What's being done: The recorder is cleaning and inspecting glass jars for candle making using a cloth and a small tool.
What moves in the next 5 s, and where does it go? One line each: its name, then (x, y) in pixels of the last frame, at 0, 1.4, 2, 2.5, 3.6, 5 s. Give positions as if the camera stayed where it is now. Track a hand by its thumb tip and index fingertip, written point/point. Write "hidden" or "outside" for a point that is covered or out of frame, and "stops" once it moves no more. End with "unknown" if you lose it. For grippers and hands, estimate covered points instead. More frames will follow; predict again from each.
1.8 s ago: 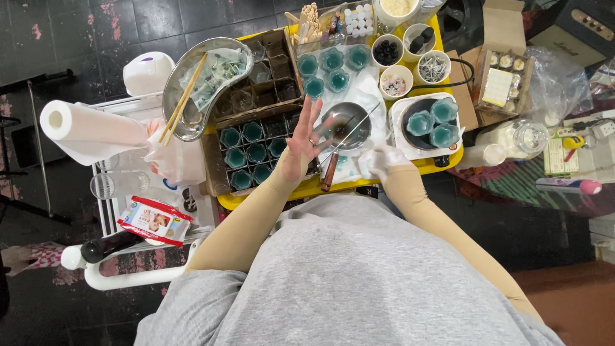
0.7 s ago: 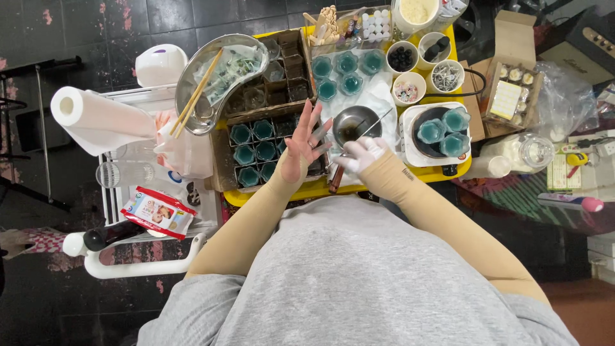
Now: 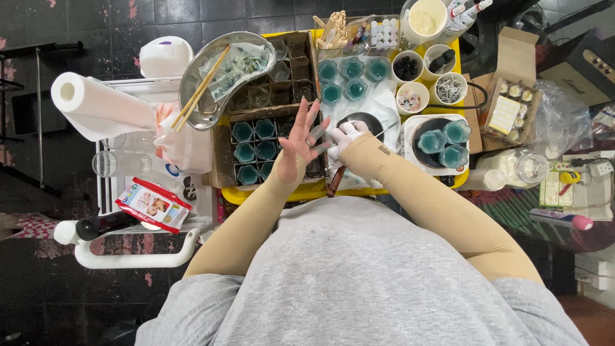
long thin metal stirring spoon: (375, 136) (496, 201) (503, 215) (505, 215) (495, 217) (411, 176)
left hand: (275, 140)/(303, 99) (338, 115)/(364, 87) (349, 118)/(361, 90) (353, 122)/(358, 90) (321, 119)/(339, 92) (288, 108)/(327, 81)
right hand: (348, 163)/(338, 157) (466, 189)/(471, 190) (434, 182)/(458, 181) (430, 183)/(451, 180) (424, 184)/(450, 180) (406, 191)/(399, 185)

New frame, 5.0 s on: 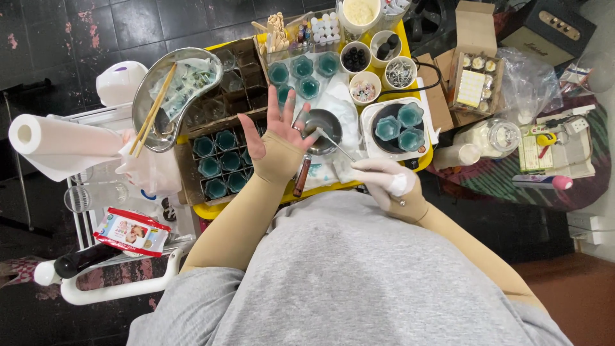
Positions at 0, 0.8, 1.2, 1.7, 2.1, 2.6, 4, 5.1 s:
long thin metal stirring spoon: (357, 164) (341, 164) (347, 157) (359, 160) (373, 167) (387, 173) (340, 171) (353, 163)
left hand: (237, 116)/(275, 84) (230, 124)/(263, 92) (229, 126)/(261, 94) (233, 121)/(263, 89) (242, 114)/(273, 86) (244, 116)/(273, 89) (285, 162)/(290, 98) (334, 206)/(344, 190)
right hand: (368, 180)/(358, 175) (355, 190)/(342, 186) (356, 180)/(342, 179) (364, 169)/(357, 165) (380, 175)/(375, 175) (396, 182)/(389, 178) (351, 202)/(345, 196) (365, 174)/(355, 181)

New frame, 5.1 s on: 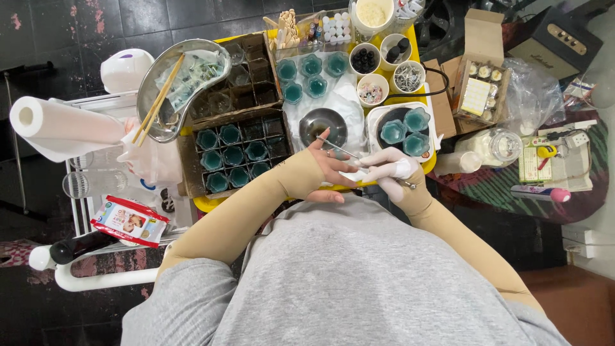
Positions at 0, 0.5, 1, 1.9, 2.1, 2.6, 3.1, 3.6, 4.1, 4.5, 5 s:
long thin metal stirring spoon: (363, 161) (363, 164) (382, 158) (362, 173) (364, 170) (373, 172) (366, 175) (375, 171) (385, 163) (363, 173) (365, 172)
left hand: (342, 204)/(352, 189) (335, 199)/(346, 197) (338, 211)/(338, 194) (347, 208)/(326, 189) (345, 208)/(328, 189) (341, 203)/(325, 186) (336, 183)/(319, 191) (322, 179)/(303, 186) (268, 125)/(292, 178) (264, 130)/(295, 101) (264, 129)/(299, 101)
right hand: (375, 173)/(365, 179) (372, 181)/(364, 183) (391, 170)/(387, 178) (369, 194)/(363, 192) (368, 192)/(362, 190) (378, 186)/(366, 188) (373, 192)/(366, 196) (378, 188)/(369, 190) (391, 173)/(384, 186) (368, 192)/(363, 194) (366, 192)/(362, 193)

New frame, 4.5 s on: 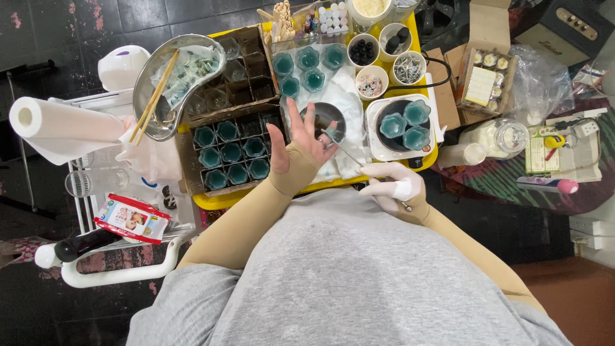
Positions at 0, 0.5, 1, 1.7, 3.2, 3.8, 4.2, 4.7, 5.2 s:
long thin metal stirring spoon: (364, 168) (366, 167) (365, 168) (360, 167) (369, 166) (383, 157) (395, 166) (391, 158) (402, 163)
left hand: (262, 126)/(293, 97) (263, 126)/(298, 97) (251, 122)/(291, 99) (256, 116)/(295, 100) (252, 118)/(291, 99) (223, 107)/(265, 90) (235, 106)/(276, 92) (243, 111)/(283, 93) (246, 113)/(283, 94)
right hand: (369, 188)/(364, 190) (367, 188)/(363, 188) (368, 193)/(361, 189) (358, 193)/(354, 177) (364, 195)/(361, 177) (392, 167)/(391, 167) (406, 176)/(404, 175) (395, 168)/(394, 168) (421, 173)/(421, 173)

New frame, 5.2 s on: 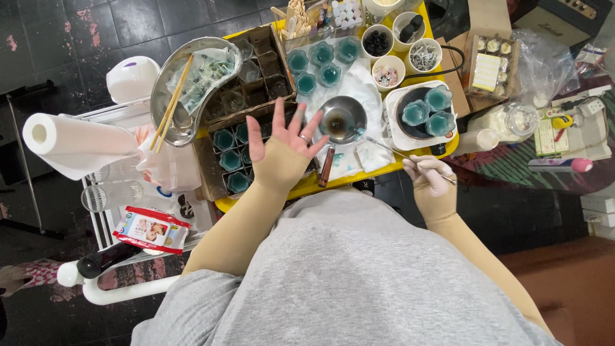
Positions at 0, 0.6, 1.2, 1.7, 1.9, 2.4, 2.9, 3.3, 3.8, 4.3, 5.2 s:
long thin metal stirring spoon: (405, 157) (362, 159) (357, 171) (365, 168) (369, 164) (397, 159) (394, 145) (377, 143) (373, 131) (377, 132) (381, 153)
left hand: (243, 119)/(279, 96) (264, 122)/(306, 110) (262, 119)/(309, 103) (264, 120)/(309, 106) (263, 121)/(310, 107) (324, 141)/(328, 113) (313, 168)/(354, 137) (305, 178)/(346, 146) (303, 174)/(346, 141) (306, 189)/(347, 149) (267, 124)/(298, 113)
right hand: (425, 166)/(424, 166) (367, 179)/(358, 184) (366, 201)/(358, 181) (364, 197)/(362, 183) (370, 184)/(363, 184) (398, 169)/(395, 179) (407, 155)/(399, 159) (391, 148)/(381, 153) (380, 130)/(376, 136) (385, 129)/(382, 138) (395, 159)/(396, 157)

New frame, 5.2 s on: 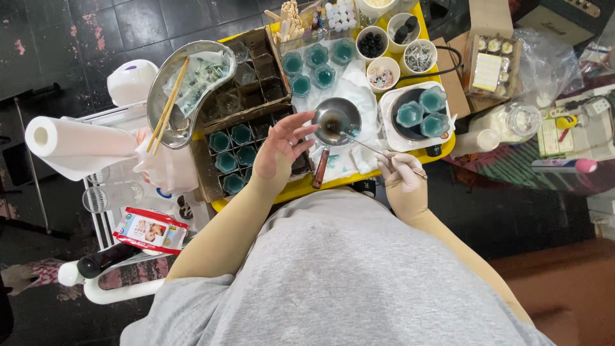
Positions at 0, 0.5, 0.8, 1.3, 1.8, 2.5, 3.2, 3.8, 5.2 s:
long thin metal stirring spoon: (384, 156) (396, 159) (404, 159) (379, 162) (378, 171) (401, 145) (398, 133) (391, 138) (384, 162)
left hand: (270, 127)/(301, 116) (264, 127)/(300, 111) (266, 131)/(301, 116) (260, 130)/(299, 112) (261, 127)/(302, 110) (256, 128)/(299, 110) (261, 133)/(304, 116) (260, 132)/(303, 115) (263, 127)/(305, 113)
right hand: (398, 161)/(400, 159) (411, 166)/(412, 164) (421, 169)/(423, 167) (382, 184)/(369, 179) (380, 195)/(370, 189) (415, 151)/(417, 145) (395, 135)/(397, 129) (388, 137)/(386, 134) (388, 173)/(383, 172)

